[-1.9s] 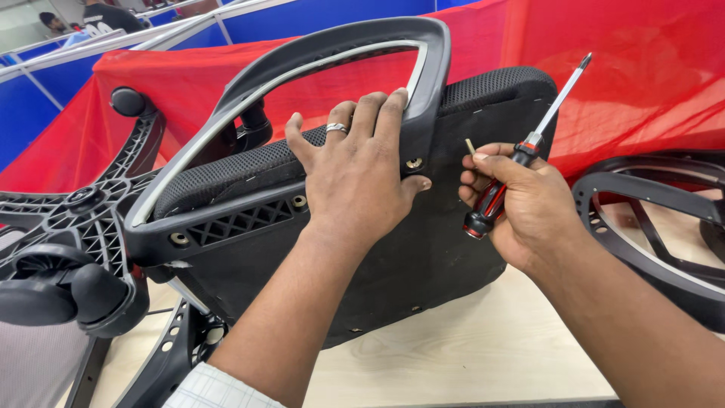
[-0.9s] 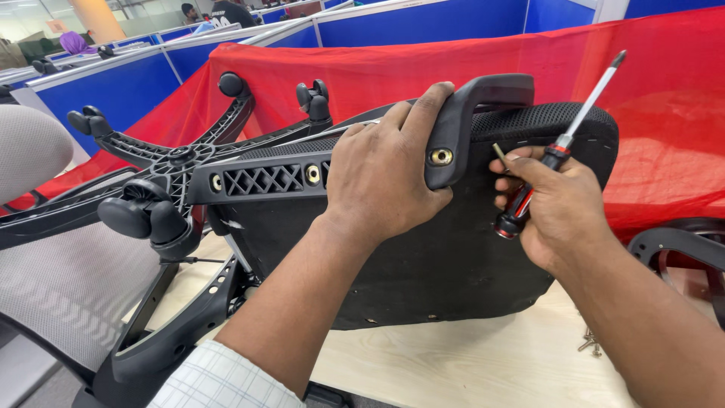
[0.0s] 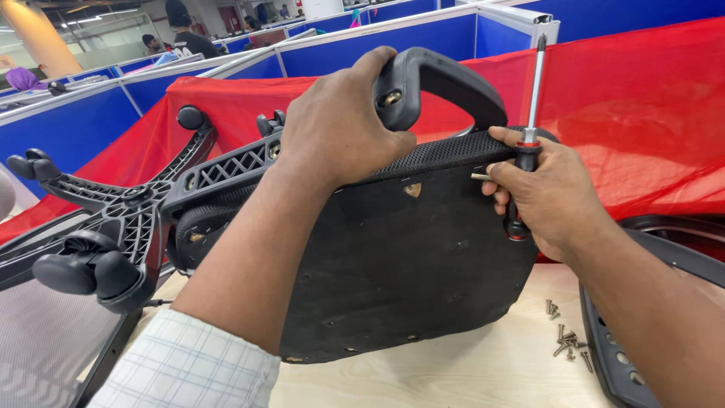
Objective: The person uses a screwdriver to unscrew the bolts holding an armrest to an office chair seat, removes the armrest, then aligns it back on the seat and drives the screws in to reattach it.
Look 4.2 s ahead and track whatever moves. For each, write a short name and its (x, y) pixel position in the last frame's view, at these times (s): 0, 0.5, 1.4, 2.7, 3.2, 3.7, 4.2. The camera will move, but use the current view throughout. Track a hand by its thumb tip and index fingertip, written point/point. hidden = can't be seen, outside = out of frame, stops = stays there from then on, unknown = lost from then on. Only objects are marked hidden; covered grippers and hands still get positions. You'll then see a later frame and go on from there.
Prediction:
black loop armrest with silver trim: (340, 130) (489, 122) (458, 167) (457, 265) (469, 274) (475, 278) (481, 287)
black mesh chair seat: (368, 249) (333, 256) (367, 240) (395, 299) stops
red and black screwdriver: (528, 147) (536, 160) (529, 249) (569, 354) (579, 349) (597, 347) (628, 352)
brass-colored bolt: (481, 177) (489, 187) (513, 221) hidden hidden hidden (590, 345)
left hand: (401, 138)/(380, 44) (489, 132)/(482, 61) (482, 143)/(497, 79) (515, 284)/(536, 235) (527, 305)/(547, 254) (530, 320)/(553, 270) (520, 339)/(555, 292)
right hand: (489, 168)/(492, 132) (499, 179)/(491, 145) (521, 218)/(516, 223) (544, 344)/(547, 350) (556, 338)/(561, 342) (578, 338)/(574, 334) (610, 338)/(598, 333)

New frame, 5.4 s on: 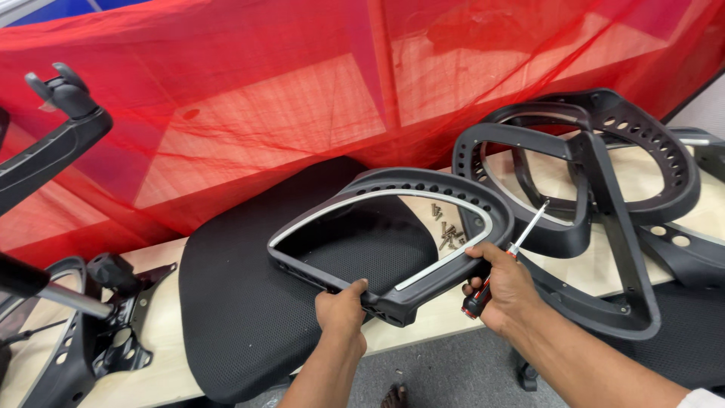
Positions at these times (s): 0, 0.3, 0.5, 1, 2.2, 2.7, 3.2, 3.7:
black loop armrest with silver trim: (391, 241) (473, 190) (544, 170) (574, 189) (491, 163) stops
black mesh chair seat: (297, 278) (297, 278) (297, 278) (297, 278) (304, 264) (300, 268) (298, 269) (294, 270)
red and black screwdriver: (504, 261) (595, 244) (654, 249) (649, 268) (435, 230) (425, 255) (430, 285) (436, 305)
left hand: (364, 281)/(348, 289) (425, 233)/(405, 220) (491, 211)/(461, 185) (550, 244)/(541, 203) (298, 319)/(275, 311) (273, 333)/(254, 316) (257, 343)/(245, 321) (247, 338)/(239, 314)
right hand: (470, 250)/(479, 253) (557, 221)/(565, 229) (623, 213)/(627, 222) (653, 227)/(631, 240) (416, 229)/(422, 227) (409, 267)/(423, 246) (400, 290)/(424, 275) (403, 308)/(432, 293)

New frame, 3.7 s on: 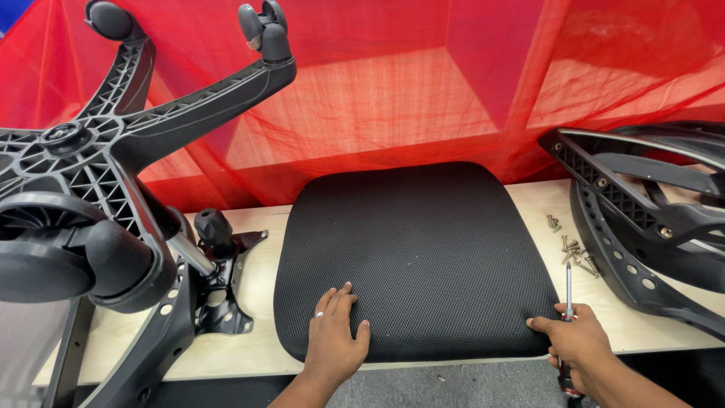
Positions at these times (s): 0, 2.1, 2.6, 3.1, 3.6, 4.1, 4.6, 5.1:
black loop armrest with silver trim: (646, 190) (646, 190) (646, 190) (646, 190) (646, 190) (646, 190) (709, 191) (713, 193)
red and black screwdriver: (569, 326) (482, 262) (484, 264) (480, 266) (495, 264) (674, 254) outside outside
right hand: (530, 323)/(558, 313) (492, 287)/(483, 259) (492, 287)/(484, 261) (491, 285)/(480, 261) (502, 279)/(496, 267) (647, 249)/(653, 254) outside outside

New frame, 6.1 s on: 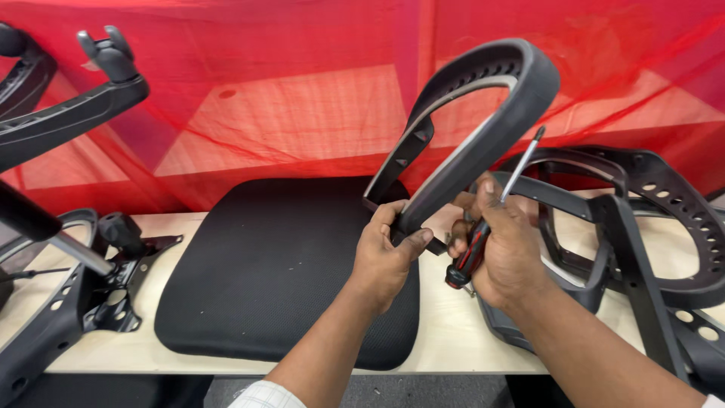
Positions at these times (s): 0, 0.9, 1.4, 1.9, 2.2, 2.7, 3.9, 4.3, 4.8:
black loop armrest with silver trim: (462, 142) (248, 223) (278, 242) (296, 226) (286, 234) (291, 235) (287, 242) stops
red and black screwdriver: (489, 215) (326, 286) (339, 249) (377, 234) (344, 254) (323, 246) (329, 255) (323, 256) (322, 260)
left hand: (430, 232)/(421, 207) (262, 276)/(280, 281) (285, 297)/(300, 319) (257, 295)/(263, 284) (290, 300)/(292, 277) (319, 296)/(315, 274) (319, 279)/(324, 279) (320, 283)/(325, 275) (318, 286)/(324, 283)
right hand: (495, 182)/(459, 179) (300, 265)/(314, 257) (316, 256)/(323, 241) (361, 241)/(384, 218) (337, 263)/(340, 248) (327, 260)/(314, 248) (323, 239)/(326, 249) (309, 241)/(322, 251) (302, 248)/(322, 256)

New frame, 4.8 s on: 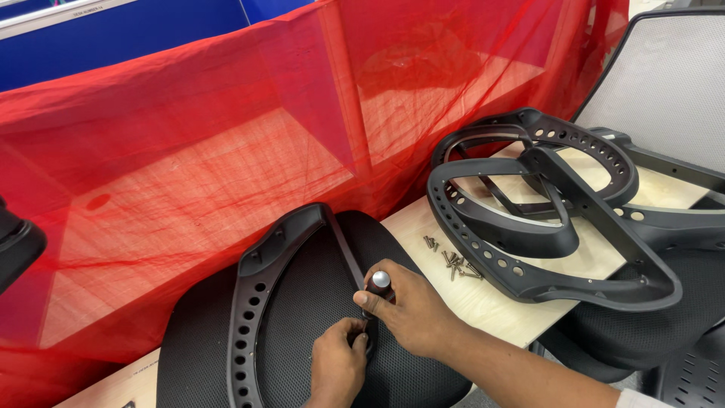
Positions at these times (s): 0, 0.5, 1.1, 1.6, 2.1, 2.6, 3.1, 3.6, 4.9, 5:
red and black screwdriver: (375, 297) (369, 293) (360, 288) (347, 283) (354, 271) (361, 266) (350, 268) (343, 278) (333, 280) (332, 280)
left hand: (361, 335)/(362, 329) (362, 333)/(358, 330) (359, 343)/(354, 329) (357, 343)/(352, 328) (370, 345)/(351, 323) (369, 345)/(354, 322) (370, 346)/(351, 325) (366, 362)/(347, 336) (369, 358)/(349, 326) (368, 357)/(349, 323)
right hand: (352, 295)/(368, 295) (352, 293)/(365, 276) (354, 278)/(346, 254) (337, 273)/(324, 243) (349, 262)/(347, 236) (350, 253)/(363, 235) (345, 263)/(340, 236) (331, 262)/(333, 243) (318, 265)/(319, 245) (316, 265)/(318, 245)

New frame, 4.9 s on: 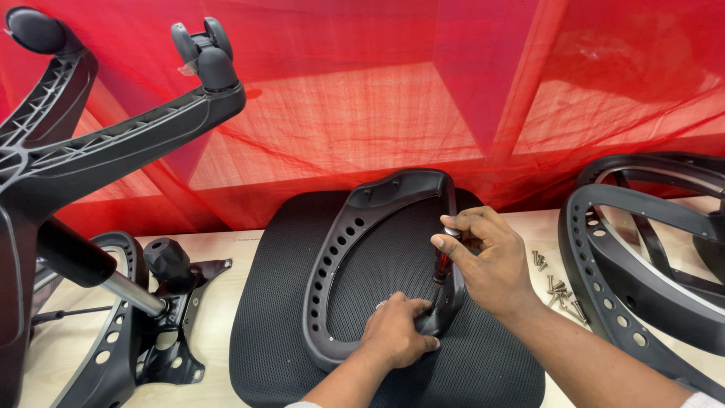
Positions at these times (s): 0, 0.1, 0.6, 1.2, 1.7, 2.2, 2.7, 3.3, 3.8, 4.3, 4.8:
red and black screwdriver: (444, 261) (443, 260) (439, 259) (436, 261) (437, 266) (438, 271) (446, 265) (442, 266) (441, 271) (440, 266) (428, 267)
left hand: (438, 348)/(427, 307) (438, 346)/(428, 304) (436, 319)/(431, 303) (436, 308)/(432, 310) (436, 308)/(432, 310) (439, 311)/(433, 309) (436, 312)/(432, 310) (436, 302)/(437, 294) (440, 307)/(437, 303) (440, 305)/(437, 303) (439, 299)/(435, 307)
right hand: (436, 240)/(443, 220) (435, 239)/(442, 220) (427, 239)/(435, 218) (424, 241)/(432, 223) (425, 248)/(431, 229) (430, 252)/(433, 229) (444, 242)/(445, 223) (449, 242)/(438, 232) (432, 250)/(440, 249) (443, 249)/(432, 236) (572, 76)/(521, 112)

